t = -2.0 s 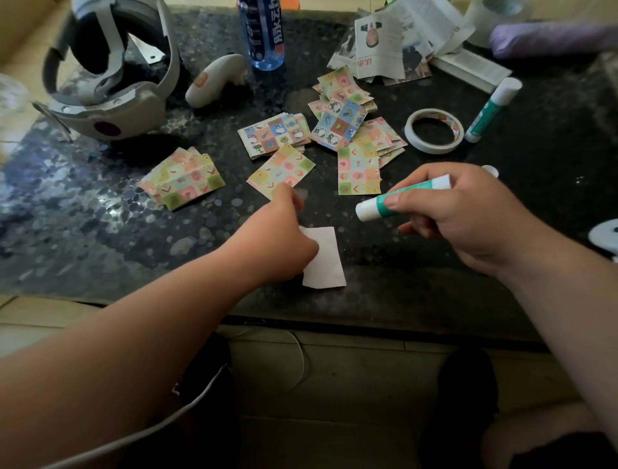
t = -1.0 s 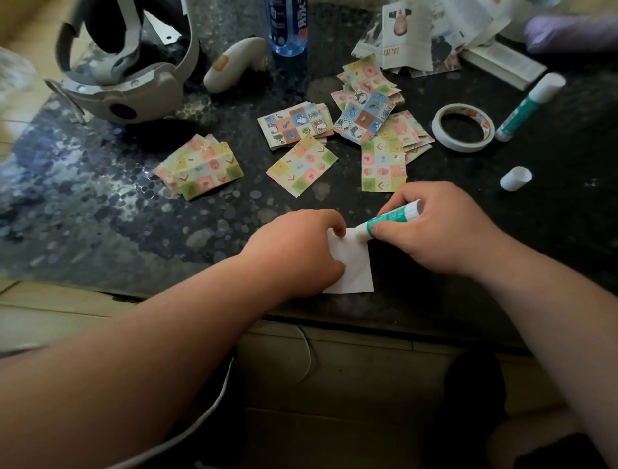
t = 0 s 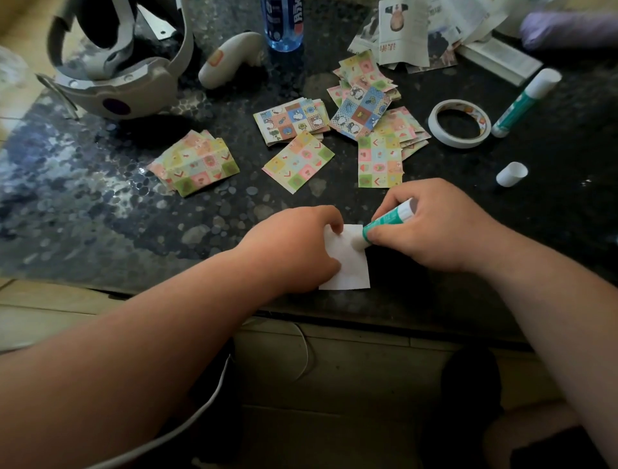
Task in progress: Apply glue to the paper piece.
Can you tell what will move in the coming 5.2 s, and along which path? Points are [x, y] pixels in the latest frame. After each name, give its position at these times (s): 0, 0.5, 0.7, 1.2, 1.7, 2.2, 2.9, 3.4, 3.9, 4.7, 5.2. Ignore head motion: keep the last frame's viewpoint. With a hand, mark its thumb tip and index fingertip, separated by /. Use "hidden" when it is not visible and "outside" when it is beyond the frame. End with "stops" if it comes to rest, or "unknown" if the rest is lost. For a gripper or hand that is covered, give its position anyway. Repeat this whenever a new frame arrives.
green and white glue stick: [386, 221] [384, 225] [381, 240] [384, 231] [396, 230] [372, 250] [369, 227] [368, 229] [383, 215] [358, 236] [380, 232]
left hand: [335, 253]/[344, 223] [339, 258]/[347, 228] [341, 260]/[347, 228] [342, 263]/[349, 226] [331, 268]/[348, 227] [334, 267]/[339, 222] [332, 269]/[336, 220] stops
right hand: [364, 233]/[374, 226] [363, 236]/[371, 230] [358, 253]/[368, 245] [359, 245]/[368, 236] [375, 246]/[380, 239] [349, 268]/[355, 256] [344, 242]/[352, 234] [343, 244]/[352, 235] [359, 228]/[366, 219] [333, 249]/[342, 240] [354, 245]/[365, 238]

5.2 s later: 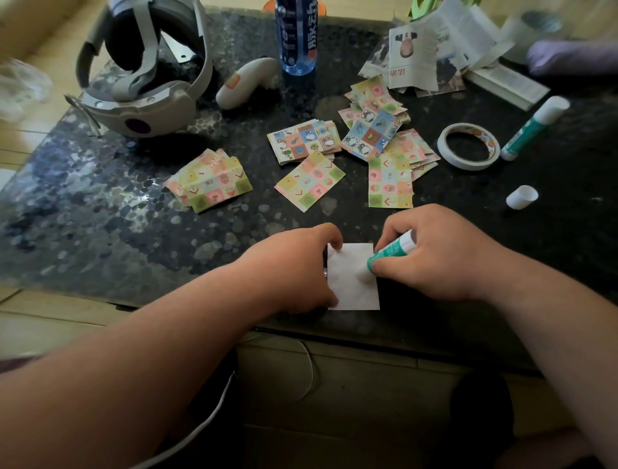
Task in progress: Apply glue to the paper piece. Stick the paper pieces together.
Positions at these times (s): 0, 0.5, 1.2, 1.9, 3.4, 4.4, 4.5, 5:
green and white glue stick: [390, 252] [402, 251] [438, 209] [426, 230] [458, 216] stops
white paper piece: [352, 277] [352, 276] [357, 286] [365, 278] [263, 235] [179, 219] [180, 217] [187, 230]
left hand: [339, 291]/[344, 236] [339, 292]/[344, 237] [358, 268]/[352, 216] [359, 260]/[365, 233] [263, 242]/[269, 231] [176, 222]/[165, 194] [176, 222]/[164, 191] [185, 230]/[166, 197]
right hand: [365, 265]/[376, 258] [381, 263]/[390, 256] [426, 233]/[442, 165] [413, 248]/[417, 186] [284, 221]/[285, 233] [213, 175]/[249, 141] [213, 176]/[247, 150] [225, 175]/[239, 163]

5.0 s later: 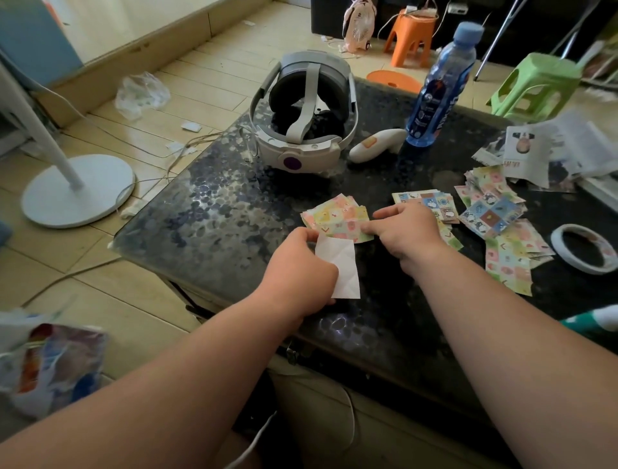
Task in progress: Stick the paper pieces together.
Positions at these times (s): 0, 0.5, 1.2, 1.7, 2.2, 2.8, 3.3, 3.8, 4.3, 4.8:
white paper piece: [337, 267] [352, 272] [479, 315] [516, 341] [519, 364] [528, 288] [544, 281] [560, 304] [576, 315] hidden
pastel patterned paper piece: [348, 228] [374, 212] [538, 364] [565, 356] [544, 324] [570, 331] [600, 325] outside outside outside
left hand: [333, 266]/[329, 235] [348, 273]/[349, 252] [482, 336]/[492, 274] [535, 307]/[551, 316] [520, 277]/[533, 290] [532, 284]/[525, 262] [549, 290]/[538, 275] [540, 282]/[556, 285] [577, 291]/[571, 290] [580, 295]/[576, 296]
right hand: [357, 222]/[371, 215] [397, 205]/[392, 197] [530, 322]/[536, 312] [561, 312]/[569, 288] [549, 297]/[544, 299] [576, 307]/[578, 304] [600, 297]/[608, 297] outside outside/[611, 296] [615, 298]/[604, 297]

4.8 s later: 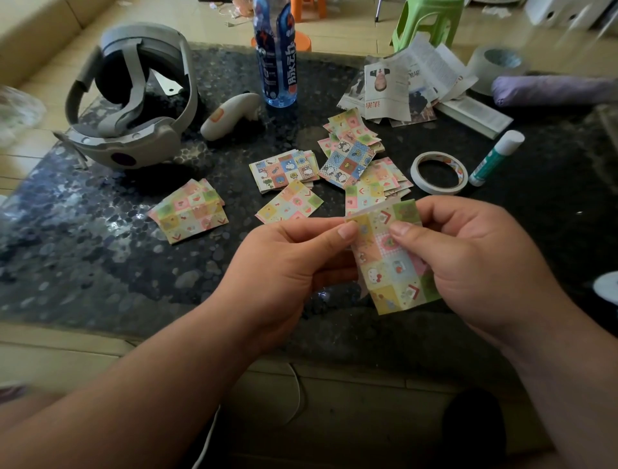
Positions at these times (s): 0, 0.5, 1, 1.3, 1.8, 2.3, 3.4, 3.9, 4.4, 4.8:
pastel patterned paper piece: [395, 256] [395, 255] [392, 256] [382, 250] [376, 260] [379, 261] [367, 227] [368, 227] [367, 229] [356, 234]
left hand: [349, 232]/[361, 232] [349, 232]/[361, 232] [352, 232]/[362, 233] [344, 226]/[353, 229] [349, 229]/[351, 218] [341, 222]/[350, 230] [353, 238]/[358, 248] [359, 256]/[364, 266] [356, 266]/[358, 272] [346, 249]/[341, 260]
right hand: [392, 224]/[379, 227] [391, 222]/[380, 226] [389, 225]/[378, 232] [386, 208]/[382, 223] [382, 217]/[377, 229] [381, 220]/[384, 236] [364, 258]/[360, 252] [365, 259]/[361, 245] [368, 253]/[379, 254] [368, 251]/[377, 256]

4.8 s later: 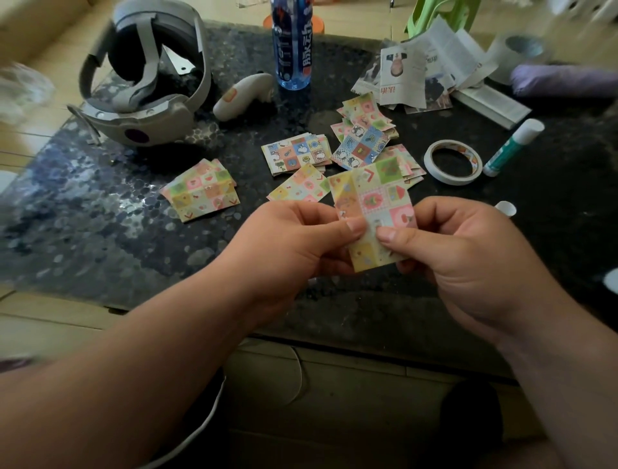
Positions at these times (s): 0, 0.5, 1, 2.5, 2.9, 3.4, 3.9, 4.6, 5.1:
pastel patterned paper piece: [373, 214] [368, 218] [369, 244] [362, 273] [362, 276] [354, 265] [351, 265] [343, 244] [354, 248]
left hand: [363, 228]/[357, 240] [340, 200]/[338, 210] [344, 225]/[342, 235] [342, 232]/[349, 242] [341, 233]/[350, 247] [336, 230]/[341, 236] [349, 232]/[348, 238] [330, 214]/[333, 224] [335, 242]/[335, 252]
right hand: [383, 232]/[391, 238] [373, 239]/[380, 245] [380, 223]/[386, 235] [361, 230]/[376, 238] [356, 231]/[373, 241] [356, 238]/[368, 244] [354, 240]/[370, 247] [353, 244]/[365, 256] [363, 232]/[372, 243]

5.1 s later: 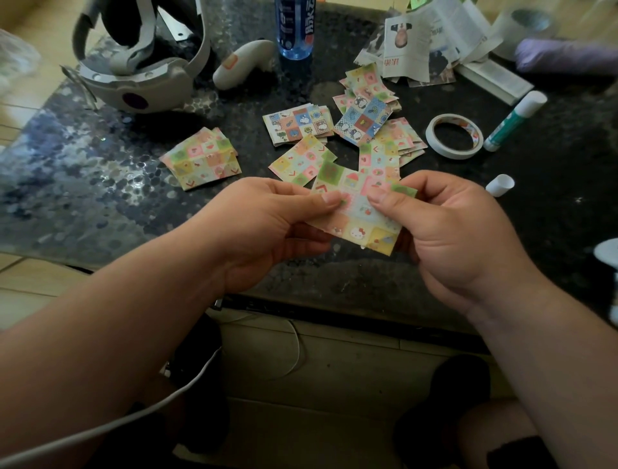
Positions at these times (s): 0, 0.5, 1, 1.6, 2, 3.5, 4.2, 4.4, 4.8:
pastel patterned paper piece: [359, 208] [359, 189] [355, 186] [349, 163] [339, 204] [330, 247] [347, 226] [346, 236] [346, 257]
left hand: [342, 200]/[340, 213] [338, 195]/[344, 198] [334, 199]/[339, 209] [334, 187]/[339, 194] [321, 211]/[320, 233] [345, 324]/[331, 247] [357, 300]/[349, 215] [358, 297]/[349, 206] [361, 346]/[348, 219]
right hand: [368, 193]/[377, 202] [373, 188]/[377, 196] [364, 198]/[376, 190] [359, 189]/[382, 155] [325, 221]/[361, 184] [331, 311]/[352, 222] [339, 304]/[343, 221] [339, 305]/[343, 216] [343, 323]/[343, 216]

